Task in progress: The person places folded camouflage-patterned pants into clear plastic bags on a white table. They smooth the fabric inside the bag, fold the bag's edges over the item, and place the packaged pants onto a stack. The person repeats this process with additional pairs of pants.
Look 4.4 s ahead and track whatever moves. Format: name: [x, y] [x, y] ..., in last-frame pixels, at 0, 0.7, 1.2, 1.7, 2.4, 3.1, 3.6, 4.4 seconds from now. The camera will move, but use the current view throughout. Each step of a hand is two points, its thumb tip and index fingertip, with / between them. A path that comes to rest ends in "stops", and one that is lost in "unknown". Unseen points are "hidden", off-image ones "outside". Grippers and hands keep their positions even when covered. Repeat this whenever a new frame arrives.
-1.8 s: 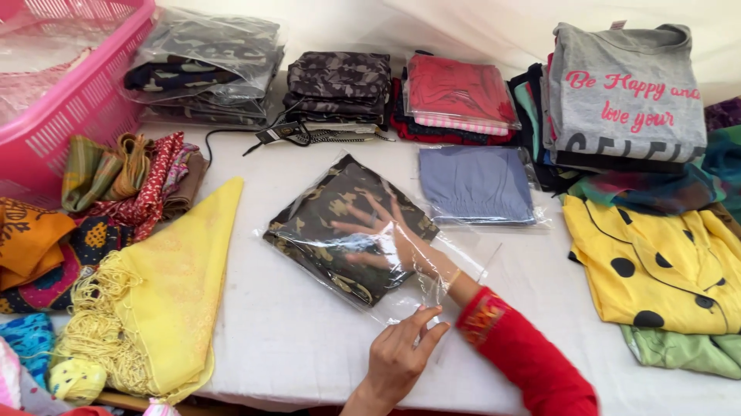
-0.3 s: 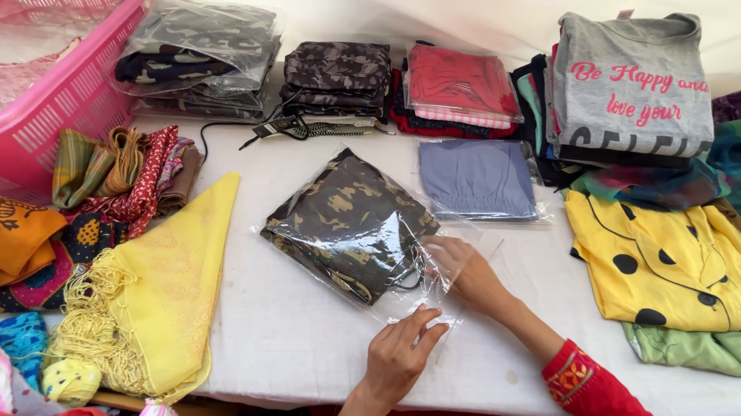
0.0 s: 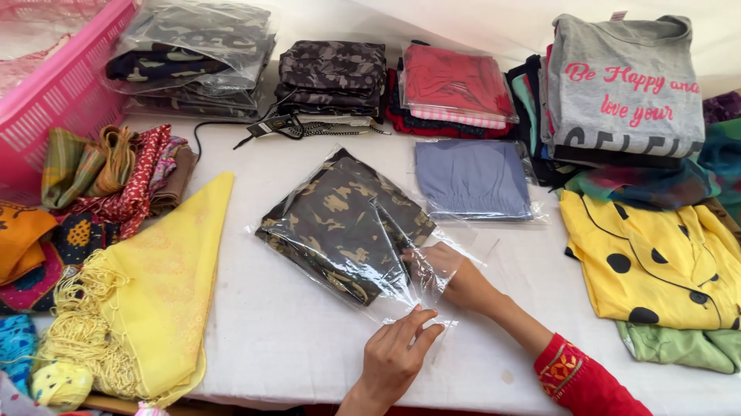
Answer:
green and tan camouflage pants: [345, 225] [345, 226] [343, 226] [355, 228] [356, 231] [360, 230] [360, 228] [381, 148]
clear plastic bag: [365, 239] [369, 241] [359, 242] [361, 248] [359, 239] [361, 235] [362, 232] [381, 146]
left hand: [424, 331]/[435, 325] [433, 331]/[418, 299] [443, 363]/[434, 318] [331, 353]/[328, 354] [311, 331]/[310, 317] [324, 303]/[305, 282] [372, 288]/[370, 260] [312, 245]/[311, 241]
right hand: [420, 275]/[409, 260] [522, 213]/[520, 208] [424, 268]/[413, 229] [453, 307]/[427, 267] [456, 274]/[448, 269] [449, 262]/[447, 235] [448, 261]/[470, 218] [436, 159]/[439, 144]

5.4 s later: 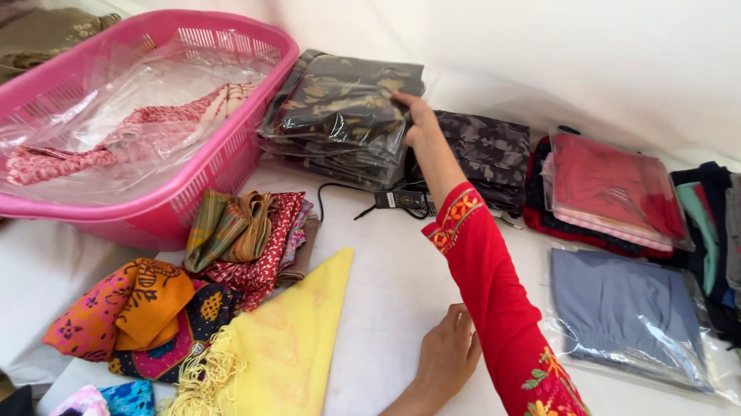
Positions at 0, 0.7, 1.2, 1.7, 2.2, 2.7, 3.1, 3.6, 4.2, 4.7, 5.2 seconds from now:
green and tan camouflage pants: [347, 98] [349, 101] [347, 102] [342, 104] [343, 94] [334, 89] [341, 91] [376, 104] stops
clear plastic bag: [345, 102] [348, 106] [345, 106] [340, 108] [342, 97] [334, 92] [340, 95] [377, 109] stops
left hand: [475, 340]/[472, 320] [474, 338]/[477, 322] [474, 342]/[472, 323] [478, 351]/[476, 322] [476, 350]/[471, 324] [470, 346]/[474, 325] [468, 348]/[473, 328] [459, 339]/[463, 327] outside/[444, 415] [141, 173]/[101, 178] [131, 168]/[91, 195]
right hand: [394, 89]/[393, 96] [410, 86]/[411, 107] [418, 90]/[414, 97] [395, 90]/[400, 99] [404, 81]/[423, 97] [352, 88]/[380, 50] [399, 101]/[404, 84] [499, 395]/[498, 353] outside/[474, 397] outside/[470, 408] outside/[464, 408]

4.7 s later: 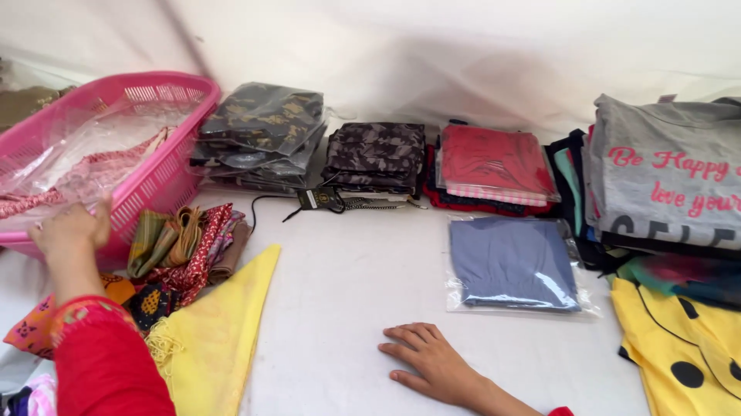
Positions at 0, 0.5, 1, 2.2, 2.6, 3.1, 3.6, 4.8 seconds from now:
clear plastic bag: [87, 150] [80, 145] [86, 146] [93, 121] [116, 71] [344, 296] [357, 307] [357, 318]
left hand: [106, 195]/[75, 204] [96, 191]/[67, 219] [98, 195]/[78, 185] [57, 79]/[27, 64] [282, 148]/[255, 99] [441, 377]/[437, 347] [370, 343]/[351, 296] [391, 365]/[381, 332]
right hand: [391, 375]/[382, 348] [387, 375]/[380, 350] [391, 382]/[383, 357] [390, 368]/[384, 348] [396, 369]/[388, 347] [423, 322]/[418, 298] [449, 309]/[423, 286] [457, 297]/[439, 284]

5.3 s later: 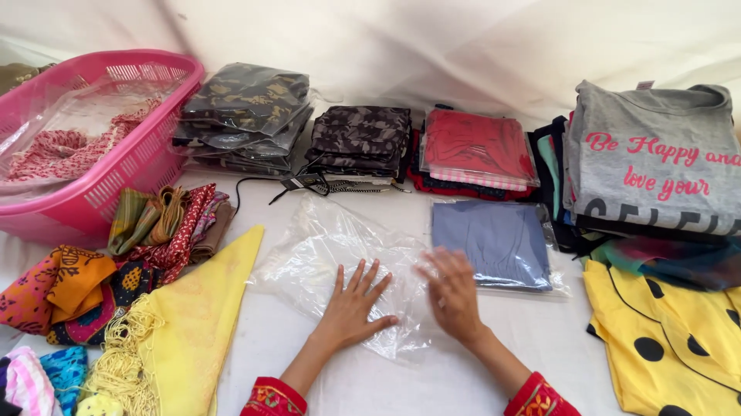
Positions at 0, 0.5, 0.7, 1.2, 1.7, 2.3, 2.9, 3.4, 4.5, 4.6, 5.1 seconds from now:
clear plastic bag: [342, 272] [347, 270] [349, 263] [344, 265] [339, 265] [342, 280] [322, 273] [317, 269] [320, 271] [320, 271] [311, 275]
dark gray camouflage pants: [361, 133] [361, 133] [361, 133] [361, 133] [361, 133] [361, 133] [361, 133] [361, 137] [458, 271] [460, 278] [446, 295]
left hand: [398, 321]/[389, 274] [339, 274]/[324, 245] [326, 264]/[314, 239] [258, 269]/[249, 269] [245, 276]/[217, 264] [384, 262]/[377, 230] [405, 298]/[389, 249] [408, 295]/[390, 249] [379, 286]/[385, 262] [379, 292]/[389, 261] [369, 303]/[393, 298]
right hand: [427, 283]/[416, 266] [407, 311]/[381, 286] [411, 315]/[370, 307] [392, 339]/[380, 299] [400, 342]/[389, 295] [399, 348]/[388, 301] [340, 173]/[341, 156] [348, 161]/[335, 136] [508, 262]/[504, 261] [517, 277]/[510, 275] [444, 252]/[454, 230]

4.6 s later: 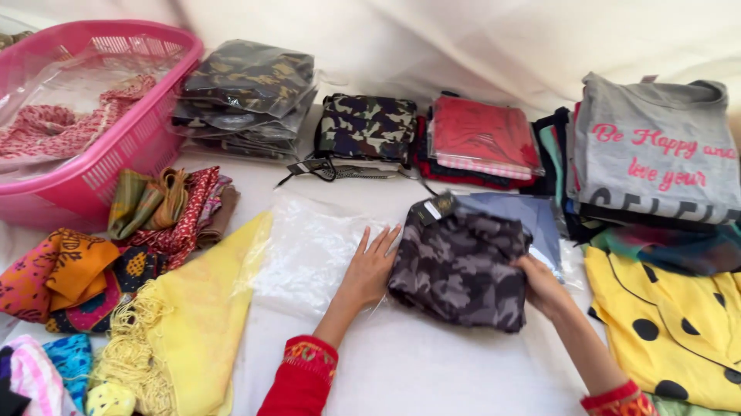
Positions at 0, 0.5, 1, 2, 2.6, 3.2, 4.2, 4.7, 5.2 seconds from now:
clear plastic bag: [324, 257] [318, 259] [315, 258] [336, 261] [340, 253] [348, 252] [344, 255] [345, 257] [336, 253]
dark gray camouflage pants: [460, 263] [457, 279] [456, 278] [486, 292] [466, 307] [437, 304] [442, 294] [432, 298] [420, 288]
left hand: [387, 276]/[397, 245] [379, 287]/[403, 282] [384, 287]/[405, 279] [402, 283]/[406, 265] [414, 272]/[432, 256] [414, 274]/[421, 248] [428, 295]/[427, 253] [431, 300]/[430, 259] [432, 305]/[419, 279]
right hand: [517, 262]/[509, 260] [453, 236]/[463, 215] [441, 241]/[445, 217] [480, 279]/[484, 241] [431, 286]/[434, 255] [463, 289]/[466, 262] [425, 302]/[420, 266] [453, 314]/[452, 291] [477, 289]/[491, 274]

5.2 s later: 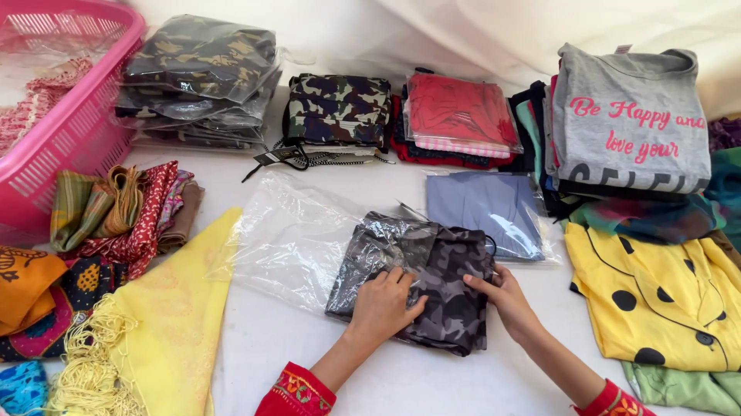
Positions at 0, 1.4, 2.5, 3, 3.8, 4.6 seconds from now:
dark gray camouflage pants: [411, 281] [342, 258] [322, 260] [296, 255] [314, 254] [318, 242]
left hand: [426, 299]/[411, 273] [407, 280]/[408, 272] [423, 298]/[420, 290] [427, 305]/[427, 297] [430, 303]/[429, 298] [364, 237]/[358, 231]
right hand: [469, 278]/[482, 261] [406, 275]/[400, 276] [304, 260]/[297, 223] [278, 237]/[268, 207] [286, 235]/[287, 193] [414, 281]/[414, 244]

